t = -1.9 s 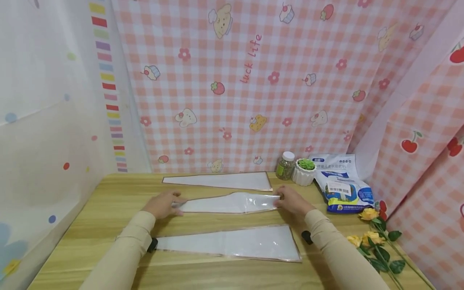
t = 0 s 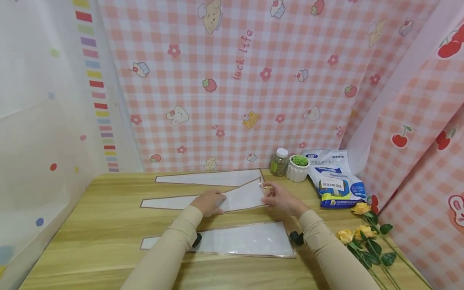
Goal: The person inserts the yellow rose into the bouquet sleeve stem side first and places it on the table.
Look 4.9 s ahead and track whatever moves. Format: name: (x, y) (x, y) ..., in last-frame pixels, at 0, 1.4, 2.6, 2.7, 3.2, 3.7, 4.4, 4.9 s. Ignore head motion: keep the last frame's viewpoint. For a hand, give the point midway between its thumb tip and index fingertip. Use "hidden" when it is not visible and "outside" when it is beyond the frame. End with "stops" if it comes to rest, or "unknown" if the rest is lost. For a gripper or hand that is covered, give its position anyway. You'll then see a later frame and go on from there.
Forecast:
clear tapered bouquet sleeve: (221, 201) (215, 203) (212, 202) (212, 202) (199, 206) (197, 200) (195, 208) (195, 209)
left hand: (225, 202) (212, 192) (231, 190) (237, 193) (253, 202) (243, 199) stops
right hand: (259, 190) (254, 191) (251, 192) (251, 192) (249, 196) (248, 192) (255, 191) (281, 188)

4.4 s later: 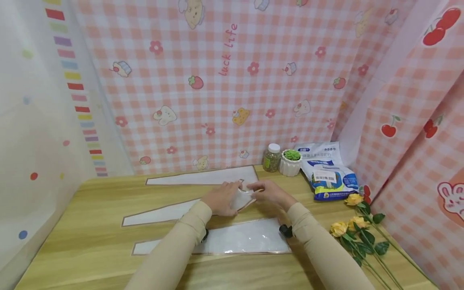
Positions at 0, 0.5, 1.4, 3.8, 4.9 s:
yellow rose with leafy stem: (366, 212) (366, 212) (366, 212) (374, 201) (380, 161)
right hand: (248, 189) (274, 184) (355, 188) (373, 208) (366, 170)

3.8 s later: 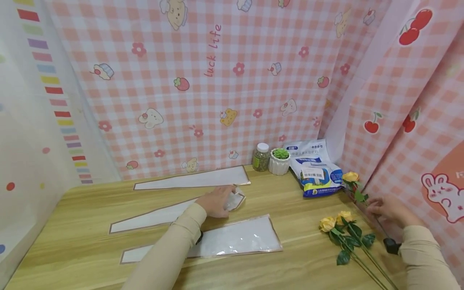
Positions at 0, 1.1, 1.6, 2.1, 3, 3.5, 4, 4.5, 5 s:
yellow rose with leafy stem: (360, 196) (363, 156) (357, 152) (342, 146) (314, 140) (295, 139) (286, 137) (281, 143) (277, 148)
right hand: (360, 202) (352, 166) (345, 160) (333, 154) (306, 148) (289, 148) (279, 147) (273, 153) (269, 156)

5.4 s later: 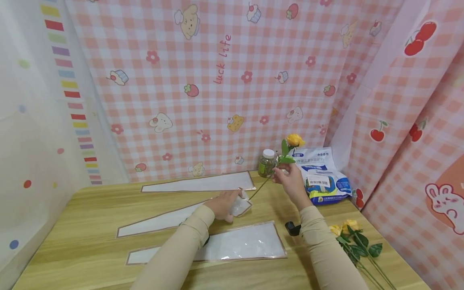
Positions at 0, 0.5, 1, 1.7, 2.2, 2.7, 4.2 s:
yellow rose with leafy stem: (283, 158) (282, 162) (279, 167) (274, 174) (275, 177) (275, 180) (269, 184)
right hand: (273, 165) (271, 169) (267, 175) (262, 180) (262, 184) (261, 185) (256, 189)

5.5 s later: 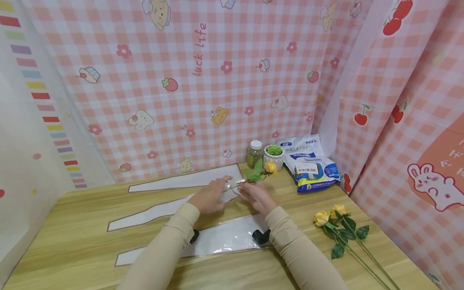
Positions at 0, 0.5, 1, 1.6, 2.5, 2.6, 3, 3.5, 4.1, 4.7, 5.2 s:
clear tapered bouquet sleeve: (174, 207) (170, 209) (165, 209) (155, 211) (153, 215) (153, 214) (155, 215) (156, 215) (153, 210) (154, 215) (157, 212)
yellow rose with leafy stem: (254, 176) (256, 178) (252, 174) (243, 175) (236, 177) (236, 177) (245, 175) (235, 180) (239, 182) (232, 187) (226, 190)
left hand: (228, 188) (223, 181) (217, 177) (208, 179) (212, 183) (213, 183) (216, 187) (218, 189) (210, 193) (212, 195) (216, 192)
right hand: (240, 182) (239, 182) (237, 182) (257, 166) (250, 167) (250, 167) (258, 166) (249, 169) (253, 175) (245, 175) (237, 179)

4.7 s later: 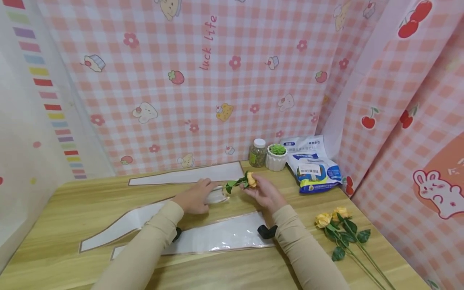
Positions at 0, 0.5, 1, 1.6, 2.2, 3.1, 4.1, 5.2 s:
clear tapered bouquet sleeve: (155, 210) (158, 208) (157, 216) (159, 221) (160, 216) (160, 211) (160, 210) (190, 197)
yellow rose with leafy stem: (234, 184) (228, 187) (227, 188) (226, 188) (226, 189) (221, 185) (212, 190) (213, 193)
left hand: (214, 192) (218, 189) (218, 188) (222, 188) (216, 192) (217, 186) (216, 186) (202, 190)
right hand: (248, 174) (240, 177) (239, 178) (237, 176) (238, 179) (236, 175) (228, 179) (236, 180)

